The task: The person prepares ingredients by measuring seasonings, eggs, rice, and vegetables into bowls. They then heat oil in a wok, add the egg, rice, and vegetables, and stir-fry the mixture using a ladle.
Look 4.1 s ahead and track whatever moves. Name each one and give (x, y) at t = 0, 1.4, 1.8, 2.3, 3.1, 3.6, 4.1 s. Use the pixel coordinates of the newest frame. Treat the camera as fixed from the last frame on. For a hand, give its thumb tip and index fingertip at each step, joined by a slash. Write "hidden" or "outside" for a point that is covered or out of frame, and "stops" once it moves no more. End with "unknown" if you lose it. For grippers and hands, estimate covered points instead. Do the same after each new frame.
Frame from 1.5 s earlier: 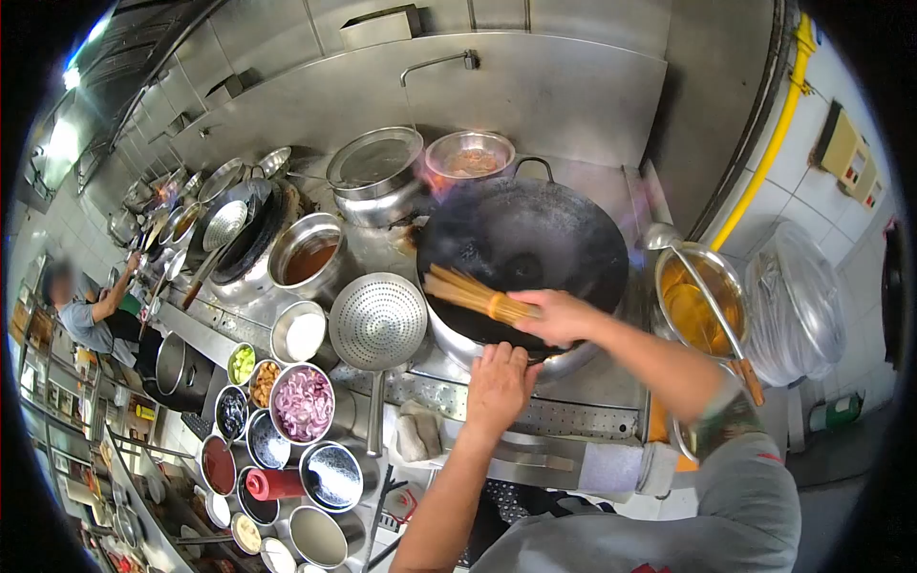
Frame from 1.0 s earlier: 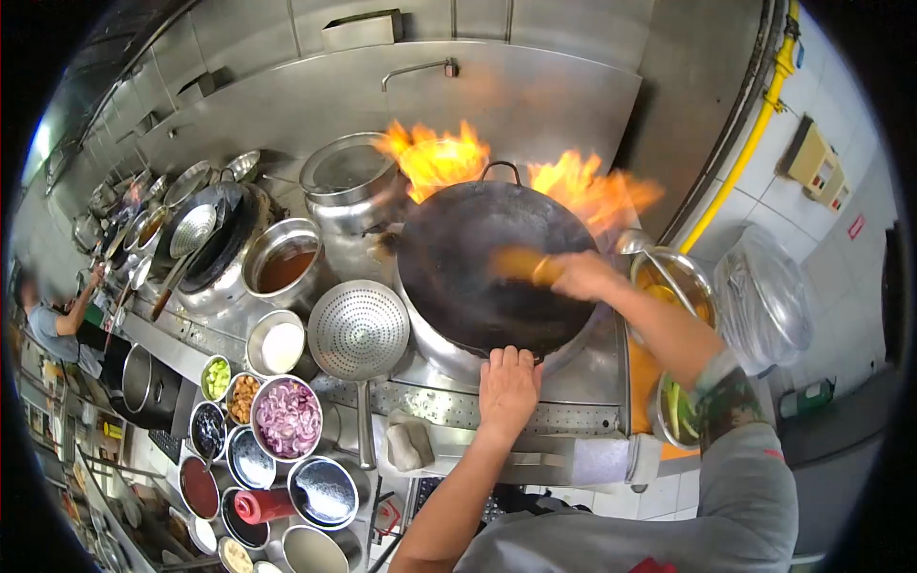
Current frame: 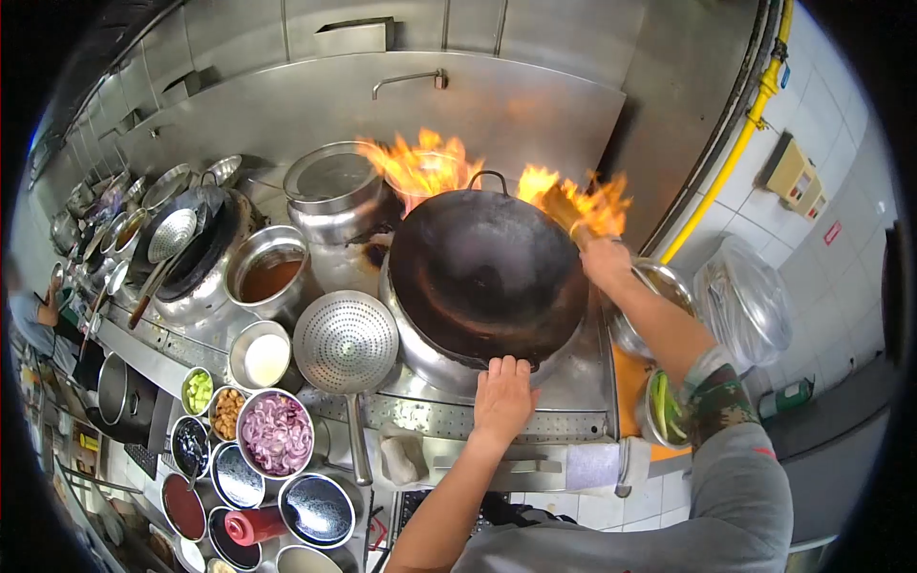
large black wok: (487, 276) (440, 383) stops
bamboo wok brush: (573, 222) (581, 426) stops
left hand: (535, 392)/(525, 371) (503, 567)/(486, 555) unknown
right hand: (580, 257)/(588, 246) (513, 526)/(495, 508) outside outside outside outside outside

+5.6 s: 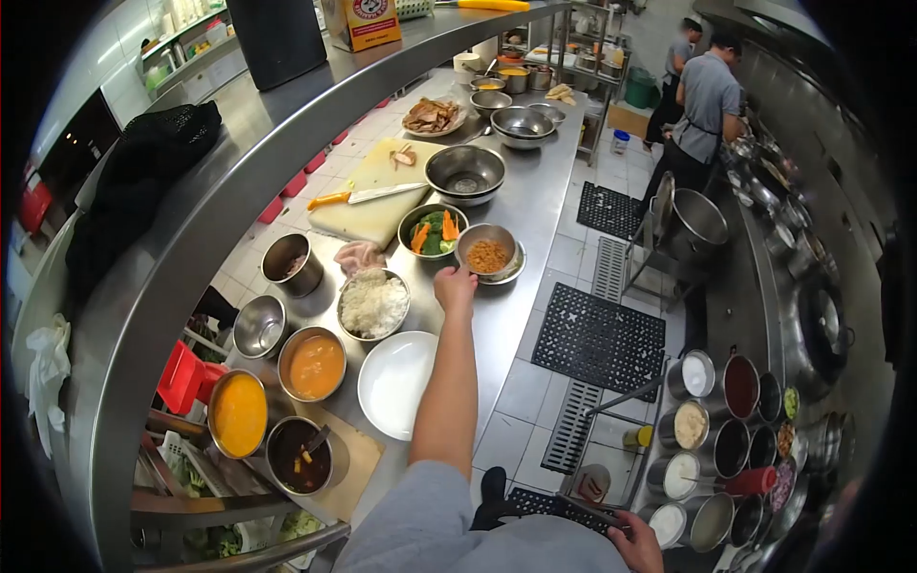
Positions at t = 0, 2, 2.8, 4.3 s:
steel bowl of white rice: (374, 304) (523, 327) (614, 449) (639, 446)
small metal seasoning spoon: hidden (697, 478) (709, 430) (715, 476)
left hand: (462, 267)/(458, 267) (495, 386)/(489, 369) (583, 473)/(583, 466) (606, 462)/(606, 460)
right hand: (610, 532)/(619, 515) (718, 481)/(716, 480) (730, 444)/(730, 443) (738, 475)/(735, 475)

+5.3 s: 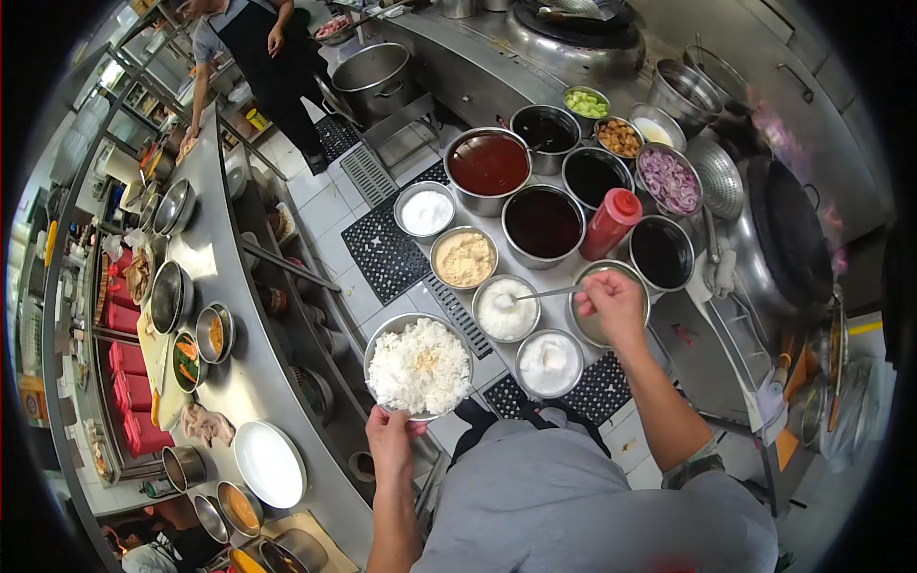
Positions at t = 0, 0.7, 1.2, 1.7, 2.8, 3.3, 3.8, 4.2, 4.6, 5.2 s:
long steel ladle with wooden handle: hidden hidden hidden hidden (872, 340) (852, 337) (874, 356) (865, 375) (872, 366) (864, 305)
steel bowl of white rice: (418, 367) (455, 369) (450, 450) (509, 509) (712, 180) stops
small metal seasoning spoon: (539, 295) (521, 304) (535, 306) (535, 306) hidden hidden hidden hidden hidden hidden
left hand: (403, 413)/(402, 407) (443, 415)/(441, 415) (451, 495)/(444, 486) (499, 538)/(494, 530) (698, 193)/(700, 193) (706, 367)/(699, 345) (692, 377)/(689, 359) (686, 362)/(684, 351) stops
right hand: (586, 283)/(583, 286) (548, 298)/(548, 296) (590, 311)/(588, 295) (658, 455)/(647, 442) (847, 394)/(848, 393) (833, 391)/(839, 386) (846, 404)/(849, 398) (839, 412)/(841, 408) (855, 405)/(853, 400) (858, 341)/(854, 333)

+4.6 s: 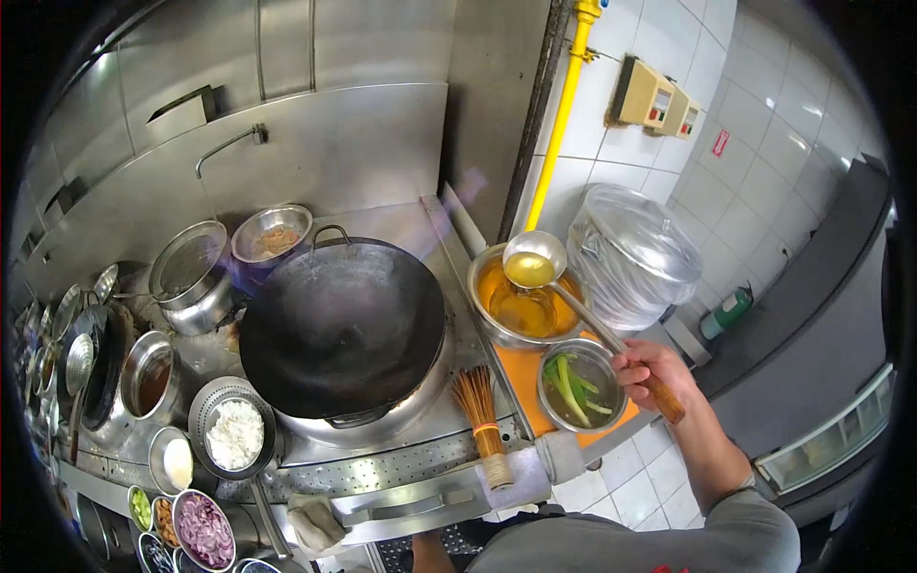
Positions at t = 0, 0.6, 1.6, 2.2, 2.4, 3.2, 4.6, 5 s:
large black wok: (341, 329) (341, 329) (341, 329) (341, 329) (341, 329) (341, 329) hidden (318, 328)
long steel ladle with wooden handle: (587, 318) (463, 323) (552, 302) (464, 347) (424, 359) (501, 310) stops
left hand: (435, 502)/(425, 499) (431, 503)/(424, 501) (430, 567)/(429, 563) outside outside/(449, 564) (410, 502)/(415, 498) (418, 508)/(422, 504) (418, 511)/(421, 505)
right hand: (627, 355)/(617, 344) (514, 357)/(501, 344) (602, 356)/(584, 331) (526, 436)/(522, 390) (480, 434)/(472, 393) (477, 389)/(467, 363) unknown

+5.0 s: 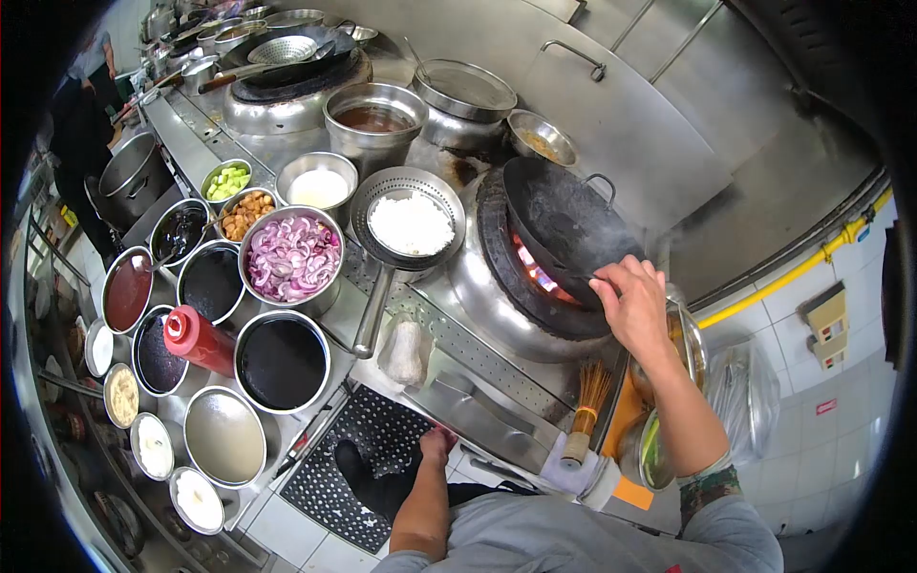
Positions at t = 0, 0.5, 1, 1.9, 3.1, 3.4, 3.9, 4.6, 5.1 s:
large black wok: (570, 232) (575, 241) (587, 246) (571, 240) (571, 237) (571, 245) (572, 245) (574, 228) (571, 224)
long steel ladle with wooden handle: (685, 341) (685, 341) (702, 353) (697, 345) stops
left hand: (438, 427)/(446, 425) (442, 425)/(450, 431) (459, 465)/(453, 466) (441, 421)/(447, 423) stops
right hand: (597, 284)/(600, 279) (583, 298)/(587, 296) (704, 397)/(708, 393) (573, 309)/(595, 307) (577, 306)/(596, 304) (575, 322)/(588, 309) (575, 317)/(581, 303) (600, 274)/(605, 268) (601, 275)/(607, 270)

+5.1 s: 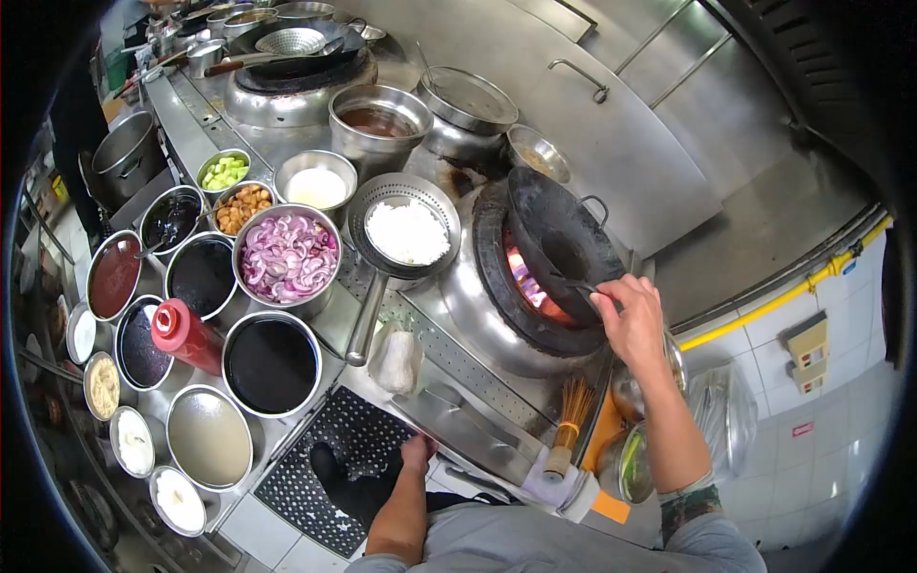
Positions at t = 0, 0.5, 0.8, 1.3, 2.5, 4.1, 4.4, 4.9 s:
large black wok: (565, 244) (558, 263) (557, 266) (557, 266) (565, 266) (561, 275) stops
long steel ladle with wooden handle: (682, 368) (682, 368) (683, 373) (696, 359) (727, 404) hidden hidden hidden
left hand: (425, 431)/(430, 433) (428, 445)/(429, 450) (448, 490)/(444, 495) (442, 492)/(435, 488) (583, 352)/(571, 343) (453, 550)/(433, 523) outside outside
right hand: (597, 298)/(603, 292) (565, 331)/(571, 323) (671, 408)/(680, 400) (676, 424)/(677, 410) (701, 460)/(699, 441) (707, 414)/(717, 397) (633, 421)/(628, 393) outside

